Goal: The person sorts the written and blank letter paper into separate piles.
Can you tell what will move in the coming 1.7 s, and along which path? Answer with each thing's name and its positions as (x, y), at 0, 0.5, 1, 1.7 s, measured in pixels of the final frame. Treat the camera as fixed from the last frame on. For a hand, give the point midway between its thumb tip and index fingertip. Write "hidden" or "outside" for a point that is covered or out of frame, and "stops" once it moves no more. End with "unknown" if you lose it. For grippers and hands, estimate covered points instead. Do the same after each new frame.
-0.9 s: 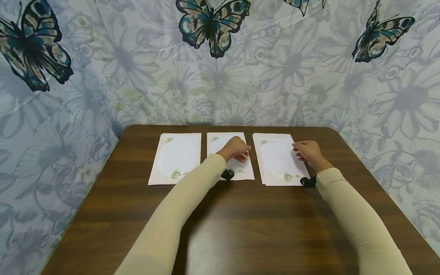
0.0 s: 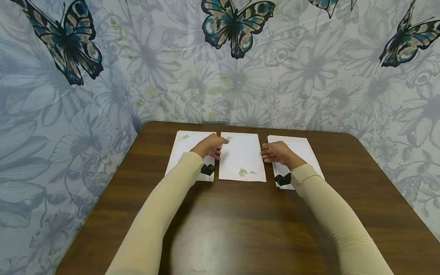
right hand: (265, 145) (258, 146) (254, 135) unknown

